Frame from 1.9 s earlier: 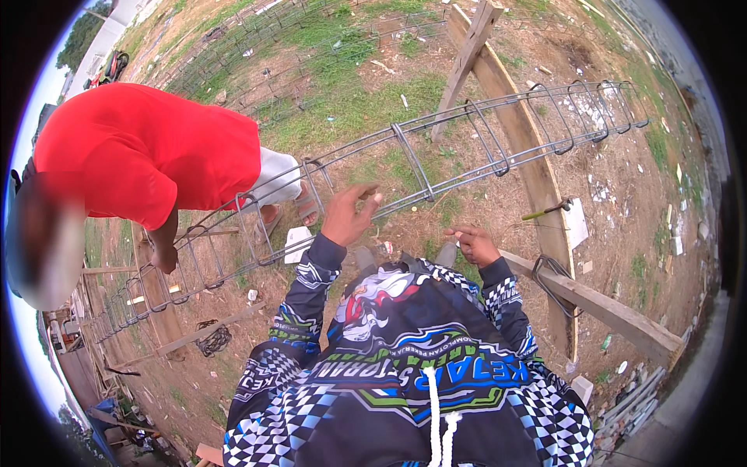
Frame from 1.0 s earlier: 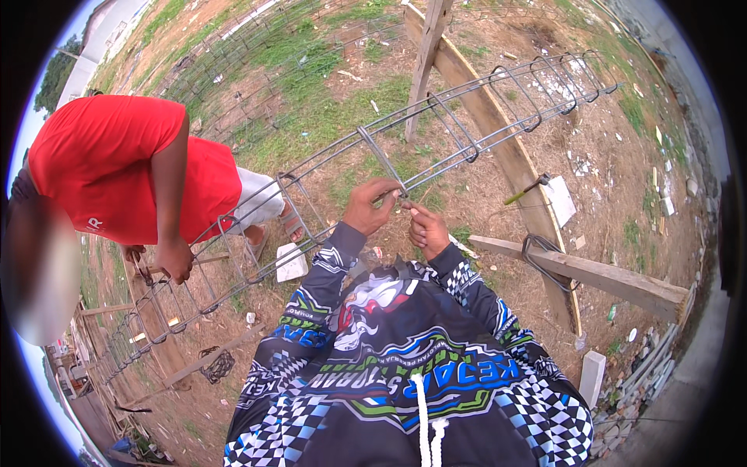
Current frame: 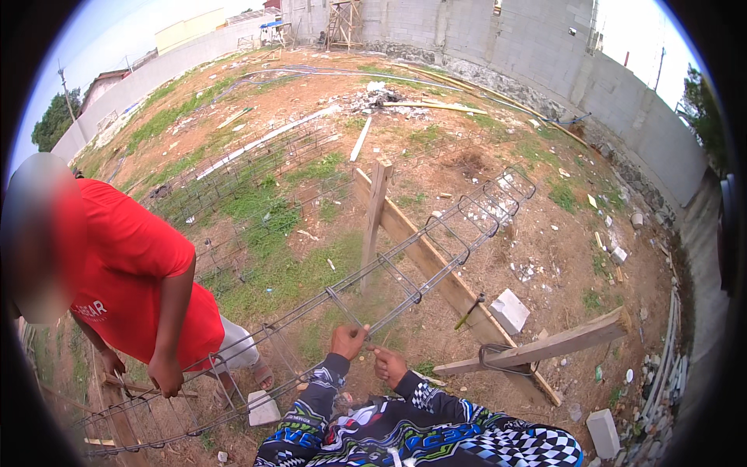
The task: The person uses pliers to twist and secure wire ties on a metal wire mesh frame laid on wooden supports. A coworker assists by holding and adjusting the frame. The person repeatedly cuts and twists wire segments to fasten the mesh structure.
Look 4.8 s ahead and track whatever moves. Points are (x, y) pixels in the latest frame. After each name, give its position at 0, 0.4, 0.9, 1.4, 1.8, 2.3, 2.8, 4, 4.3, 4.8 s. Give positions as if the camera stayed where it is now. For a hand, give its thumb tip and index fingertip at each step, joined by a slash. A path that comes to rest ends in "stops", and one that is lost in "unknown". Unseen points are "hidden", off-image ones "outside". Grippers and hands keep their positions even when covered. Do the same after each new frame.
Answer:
thin tie wire: (368, 342) (372, 328) (371, 329) (380, 323) (377, 307) (386, 309) (379, 324) (374, 320) (376, 325) (367, 329)
left hand: (368, 326)/(362, 334) (368, 324)/(363, 331) (370, 324)/(364, 333) (377, 317)/(373, 323) (377, 316)/(373, 322) (382, 314)/(378, 321) (378, 319)/(374, 329) (377, 319)/(371, 331) (376, 320)/(370, 333) (369, 323)/(362, 337)
right hand: (375, 349)/(368, 347) (373, 332)/(374, 327) (372, 331)/(375, 334) (385, 328)/(387, 332) (380, 302)/(383, 300) (379, 304)/(387, 299) (390, 341)/(390, 339) (375, 313)/(375, 309) (384, 335)/(389, 334) (441, 303)/(452, 294)

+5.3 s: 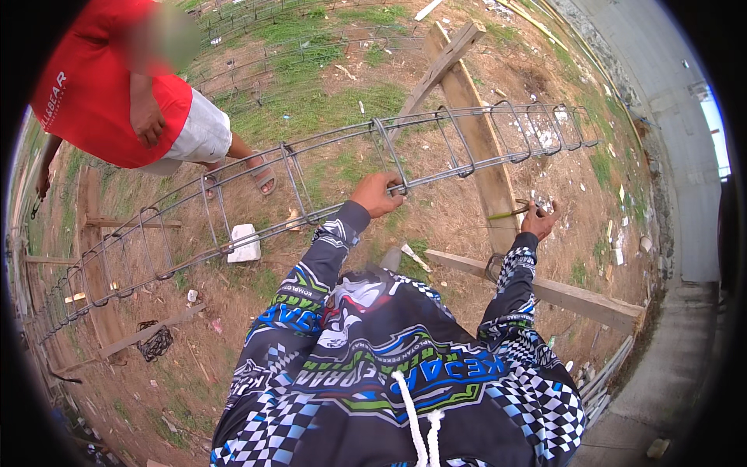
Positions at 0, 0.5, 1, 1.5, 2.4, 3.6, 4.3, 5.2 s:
pliers with yellow-green handles: (514, 211) (534, 186) (462, 168) (435, 165) (450, 198) (444, 225) (457, 177) (469, 222)
thin tie wire: (399, 189) (407, 184) (410, 183) (410, 179) (418, 188) (417, 191) (414, 185) (406, 194)
left hand: (403, 197)/(397, 187) (417, 191)/(400, 185) (425, 190)/(405, 185) (429, 190)/(407, 185) (426, 201)/(411, 187) (413, 198)/(406, 188) (411, 196)/(404, 184) (418, 221)/(427, 185)
right hand: (532, 204)/(552, 203) (543, 169)/(534, 160) (474, 176)/(441, 165) (457, 158)/(427, 164) (448, 208)/(460, 208) (440, 218)/(443, 229) (461, 189)/(469, 174) (461, 245)/(466, 234)

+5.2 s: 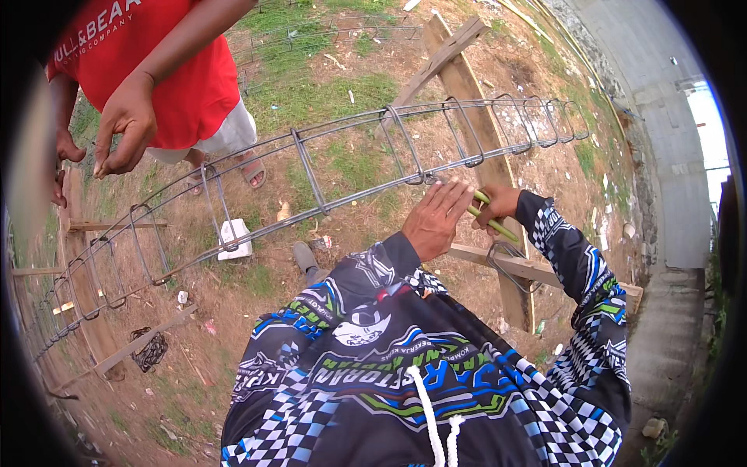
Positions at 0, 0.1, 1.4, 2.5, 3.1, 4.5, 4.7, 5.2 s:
pliers with yellow-green handles: (476, 203) (479, 202) hidden (489, 129) (495, 145) (487, 188) (504, 202) (512, 194)
left hand: (433, 203)/(443, 167) (460, 222)/(477, 189) (456, 168)/(457, 150) (469, 153)/(463, 129) (465, 165)/(464, 138) (498, 174)/(491, 182) (506, 187)/(500, 199) (506, 182)/(508, 195)
right hand: (473, 226)/(476, 215) (479, 226)/(478, 216) (478, 120)/(468, 128) (465, 107)/(476, 114) (472, 130)/(479, 142) (482, 209)/(458, 210) (501, 217)/(485, 218) (542, 187)/(518, 196)

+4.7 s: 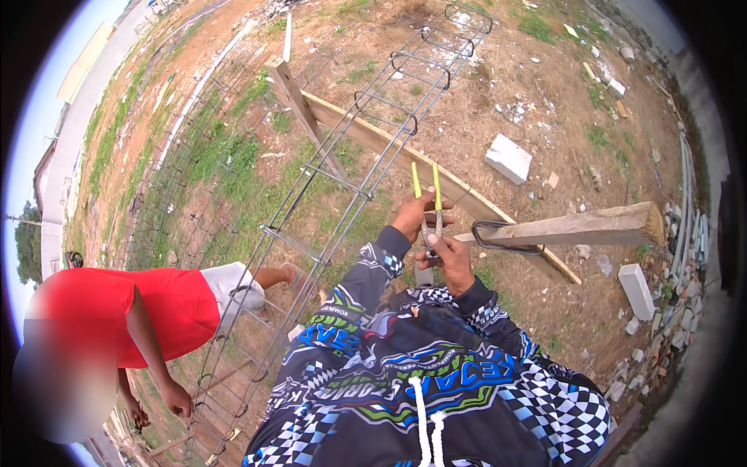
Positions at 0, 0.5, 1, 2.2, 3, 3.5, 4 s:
pliers with yellow-green handles: (430, 214) (451, 180) (442, 185) stops
left hand: (431, 188)/(441, 198) (440, 171)/(454, 180) (455, 202)/(449, 199) (453, 203)/(455, 197) (415, 250)/(416, 246) (325, 349)/(326, 358) (380, 331)/(386, 337)
right hand: (432, 235)/(423, 243) (466, 154)/(451, 184) (471, 207)/(480, 192) (468, 198)/(470, 194) (458, 196)/(463, 185) (463, 190)/(469, 181) (372, 317)/(378, 340)

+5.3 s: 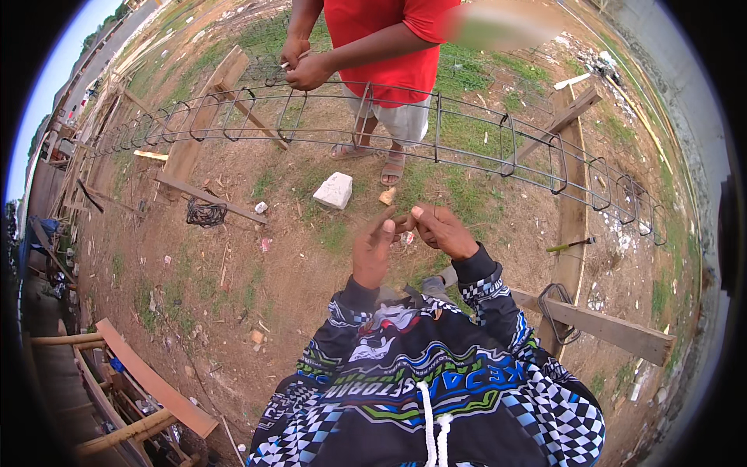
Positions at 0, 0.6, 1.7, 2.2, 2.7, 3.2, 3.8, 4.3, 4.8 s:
thin tie wire: (404, 221) (419, 242) (334, 269) (322, 273) (316, 276) (314, 267) (312, 263) (440, 234) (490, 226)
left hand: (392, 222)/(399, 217) (414, 239)/(417, 232) (243, 245)/(249, 240) (228, 267)/(231, 260) (214, 268)/(215, 260) (211, 256)/(213, 247) (202, 232)/(208, 221) (430, 195)/(439, 197) (495, 205)/(495, 208)
right hand: (417, 208)/(411, 228) (395, 257)/(405, 265) (416, 281)/(421, 285) (409, 272)/(408, 282) (411, 269)/(414, 293) (417, 282)/(413, 288) (417, 295)/(405, 291) (441, 248)/(431, 247) (492, 243)/(482, 239)

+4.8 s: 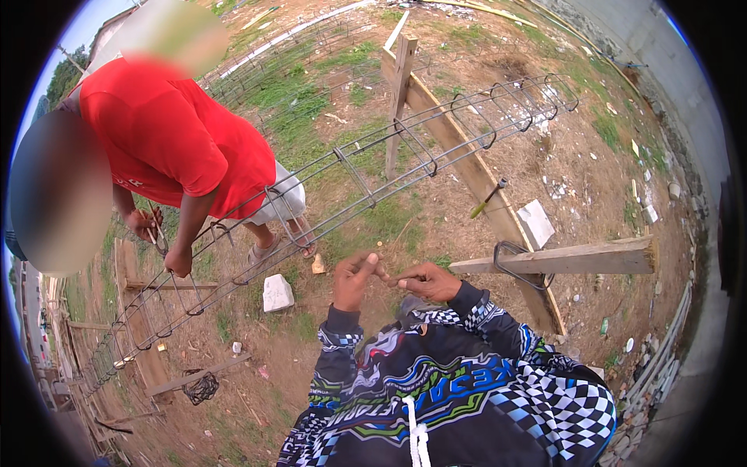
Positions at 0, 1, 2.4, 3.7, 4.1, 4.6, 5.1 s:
thin tie wire: (389, 273) (418, 182) (424, 175) (428, 158) (430, 168) (432, 171) (426, 168)
left hand: (376, 258)/(381, 255) (416, 170)/(410, 167) (422, 165)/(422, 160) (431, 159)/(421, 171) (432, 161)/(425, 175) (435, 159)/(428, 174) (428, 159)/(421, 173)
right hand: (403, 284)/(394, 283) (429, 201)/(423, 192) (428, 183)/(420, 184) (429, 152)/(433, 144) (435, 165)/(442, 149) (446, 190)/(441, 169) (437, 180)/(440, 175)

